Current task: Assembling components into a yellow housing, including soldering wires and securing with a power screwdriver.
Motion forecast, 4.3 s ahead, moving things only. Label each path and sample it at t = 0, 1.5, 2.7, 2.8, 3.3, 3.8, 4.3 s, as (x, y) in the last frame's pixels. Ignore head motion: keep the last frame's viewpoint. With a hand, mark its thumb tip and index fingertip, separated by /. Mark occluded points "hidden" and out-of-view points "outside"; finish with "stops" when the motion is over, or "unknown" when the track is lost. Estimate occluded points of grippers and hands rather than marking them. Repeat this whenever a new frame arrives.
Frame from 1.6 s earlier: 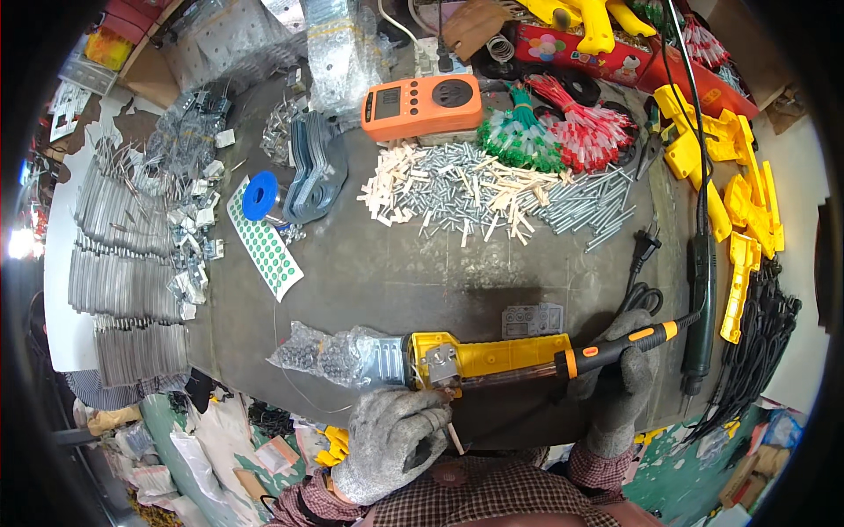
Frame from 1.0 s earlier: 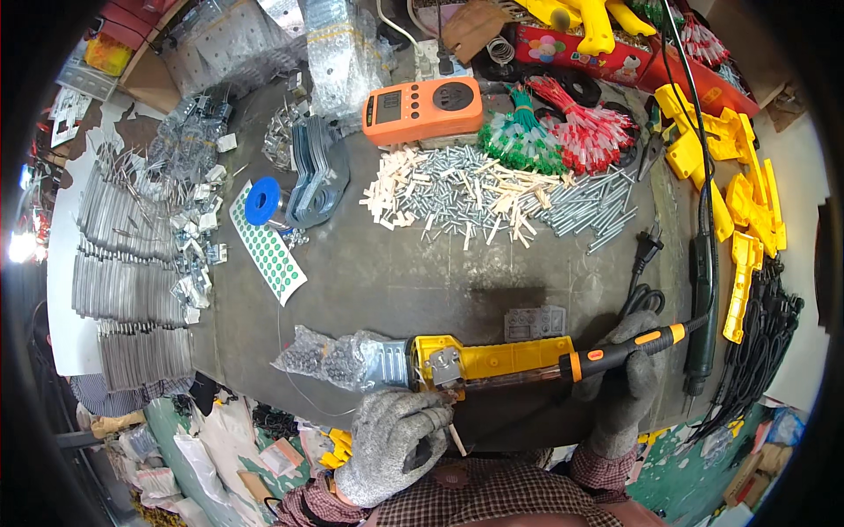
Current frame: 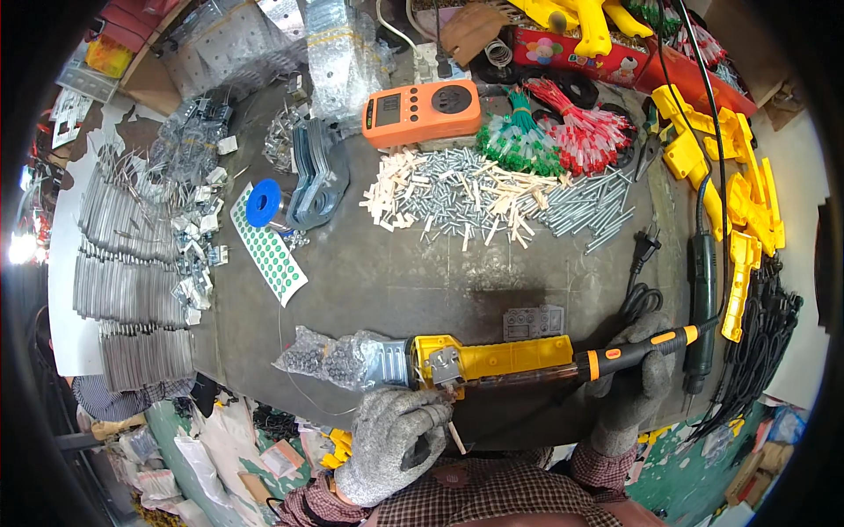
black and orange soldering iron: (612, 356) (516, 87) stops
left hand: (436, 431)/(445, 412) (435, 427)/(450, 413) (447, 420)/(438, 393) (440, 413)/(436, 390) (437, 411)/(444, 401) (435, 410)/(441, 405) (420, 412)/(430, 390)
right hand: (655, 355)/(635, 330) (471, 384)/(444, 347) (458, 389)/(438, 353) (460, 392)/(436, 355) (454, 387)/(435, 347) (454, 392)/(444, 356) (465, 383)/(443, 348)

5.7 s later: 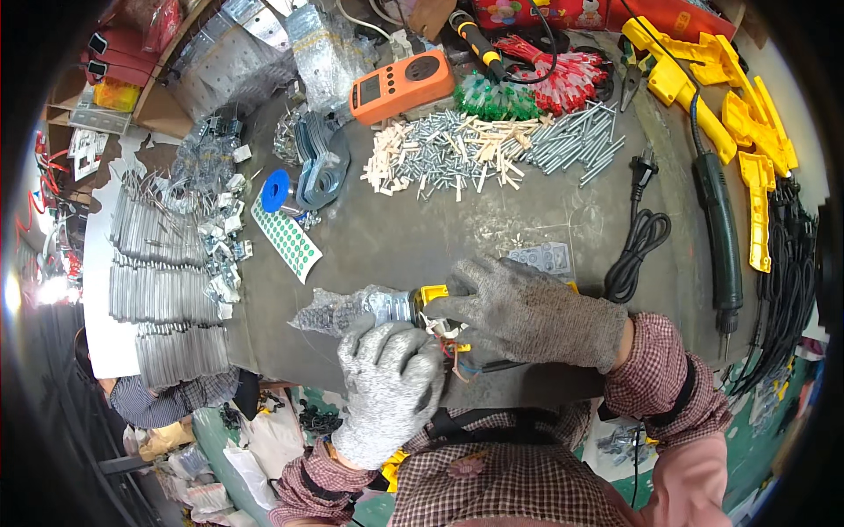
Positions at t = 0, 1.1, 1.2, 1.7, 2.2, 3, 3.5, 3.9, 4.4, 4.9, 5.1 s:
yellow housing with bubble-wrapped heating plate: (433, 307) (434, 312) (432, 310) (432, 306) (434, 308) (440, 306) (437, 306) (438, 308) (425, 308) (421, 308) (409, 293)
black power cord with plug: (638, 248) (638, 248) (638, 248) (638, 248) (645, 243) (646, 251) (642, 252) (643, 252) (643, 242) (526, 193) (496, 91)
left hand: (426, 361)/(436, 348) (425, 369)/(431, 351) (431, 367)/(435, 348) (429, 362)/(435, 344) (449, 364)/(462, 328) (451, 361)/(471, 321) (446, 363)/(469, 322) (439, 365)/(467, 325) (436, 361)/(453, 318) (427, 348)/(426, 273) (425, 330)/(405, 252)
right hand: (476, 344)/(440, 306) (467, 338)/(438, 308) (468, 338)/(440, 310) (477, 347)/(445, 315) (532, 382)/(526, 359) (500, 359)/(500, 339) (488, 359)/(494, 333) (487, 363)/(487, 336) (513, 329)/(509, 292) (488, 121)/(477, 81) (436, 51)/(420, 47)

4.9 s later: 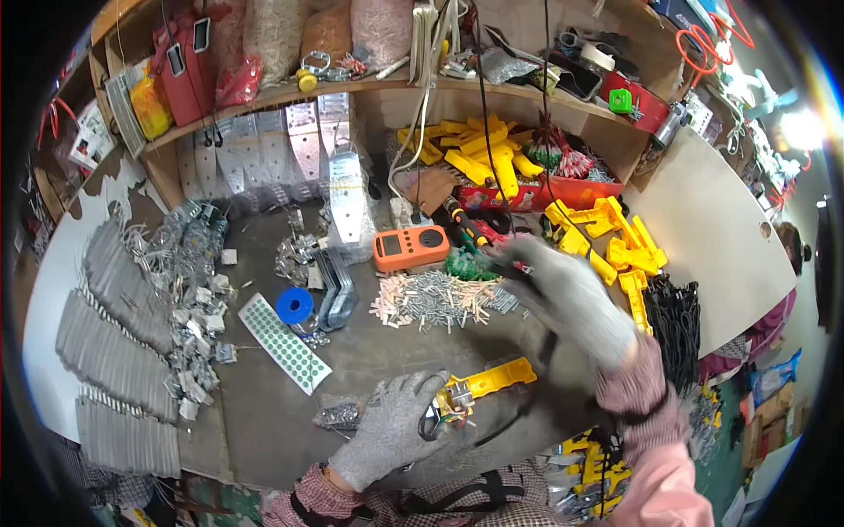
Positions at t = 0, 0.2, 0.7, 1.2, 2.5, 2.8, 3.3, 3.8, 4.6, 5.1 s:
yellow housing with bubble-wrapped heating plate: (446, 398) (437, 388) (440, 380) (451, 383) (447, 388) (447, 388) (447, 386) (439, 389) (433, 363) (455, 409)
black power cord with plug: (541, 310) (496, 260) (457, 299) (436, 303) (436, 305) (436, 305) (436, 304) (436, 306) (445, 240) (554, 313)
left hand: (446, 430)/(443, 376) (446, 416)/(427, 361) (425, 375)/(420, 353) (442, 390)/(447, 370) (441, 393)/(442, 378) (439, 392)/(439, 379) (437, 391)/(442, 379) (409, 416)/(417, 371) (386, 370)/(385, 369) (404, 433)/(392, 402)
right hand: (510, 278)/(508, 256) (455, 224)/(442, 218) (438, 237)/(434, 222) (429, 239)/(422, 212) (423, 229)/(421, 214) (431, 227)/(427, 212) (429, 229)/(426, 216) (427, 232)/(425, 215) (447, 245)/(446, 222) (557, 291)/(558, 267)

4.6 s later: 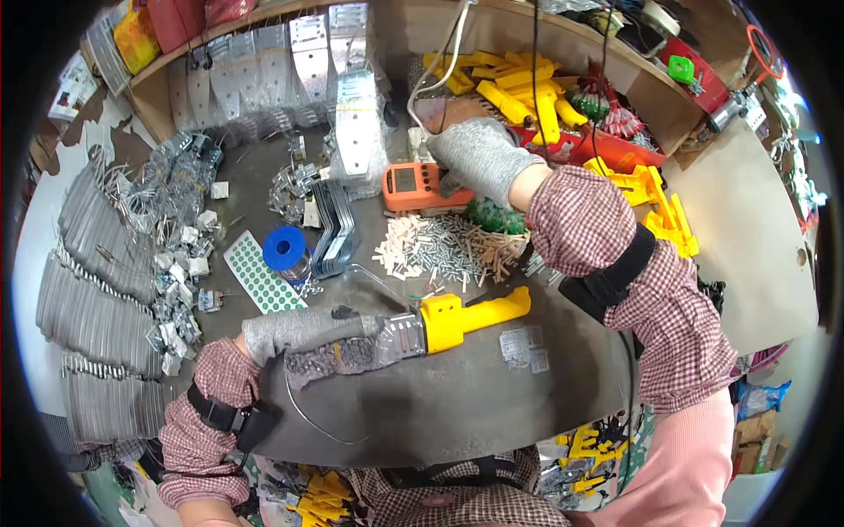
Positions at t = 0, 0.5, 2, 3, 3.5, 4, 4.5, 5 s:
yellow housing with bubble-wrapped heating plate: (429, 327) (449, 380) (458, 358) (448, 346) (455, 351) (459, 352) (458, 361) (448, 366)
black power cord with plug: (451, 182) (572, 281) (587, 283) stops
left hand: (372, 336)/(373, 329) (391, 405)/(379, 368) (469, 372)/(474, 342) (464, 356)/(467, 331) (462, 375)/(476, 347) (462, 368)/(464, 303) (456, 382)/(450, 304) (448, 392)/(447, 321)
right hand: (454, 188)/(454, 161) (577, 257)/(581, 230) (533, 370)/(530, 348) (471, 399)/(453, 380) (479, 400)/(468, 377) (477, 363)/(474, 321) (475, 369)/(460, 334) (471, 377)/(456, 350)

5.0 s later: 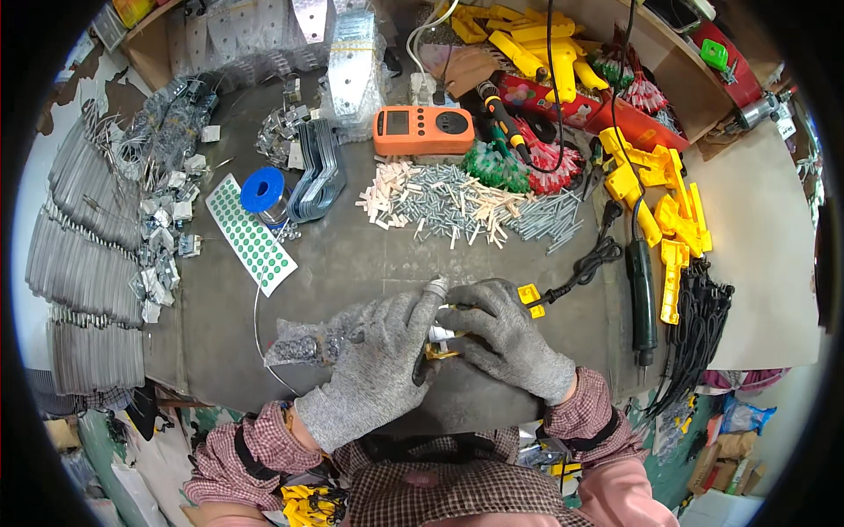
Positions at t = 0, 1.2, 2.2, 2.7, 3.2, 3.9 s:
left hand: (430, 361)/(436, 282) (434, 373)/(432, 316) (436, 373)/(429, 318) (436, 372)/(427, 320) (444, 353)/(436, 320) (435, 359)/(428, 310)
right hand: (457, 347)/(443, 316) (459, 356)/(445, 322) (457, 355)/(445, 318) (457, 352)/(447, 315) (452, 365)/(450, 324) (452, 360)/(456, 308)

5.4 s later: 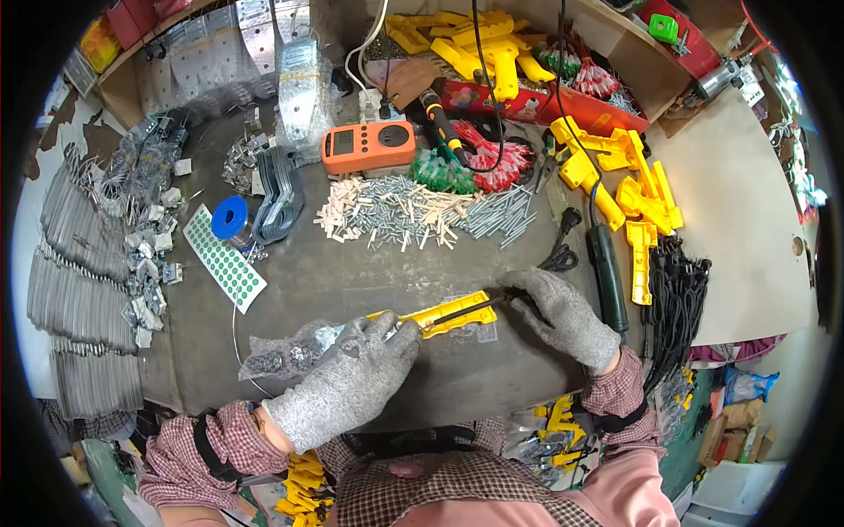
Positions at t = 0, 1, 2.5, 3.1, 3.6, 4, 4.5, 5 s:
black power cord with plug: (559, 258) (555, 275) (544, 282) stops
yellow housing cover: (641, 257) (641, 257) (641, 257) (641, 257) (650, 244) (573, 297) (464, 312) (414, 332)
left hand: (385, 376)/(410, 340) (396, 382)/(419, 345) (421, 408)/(418, 366) (412, 396)/(411, 360) (411, 393)/(422, 355) (417, 395)/(420, 354) (420, 396)/(424, 356) (425, 418)/(418, 360)
right hand: (515, 309)/(504, 284) (505, 343)/(491, 325) (402, 338)/(392, 307) (391, 335)/(394, 312) (655, 274)/(667, 262) (524, 296)/(526, 285) (460, 328)/(469, 291) (444, 346)/(426, 311)

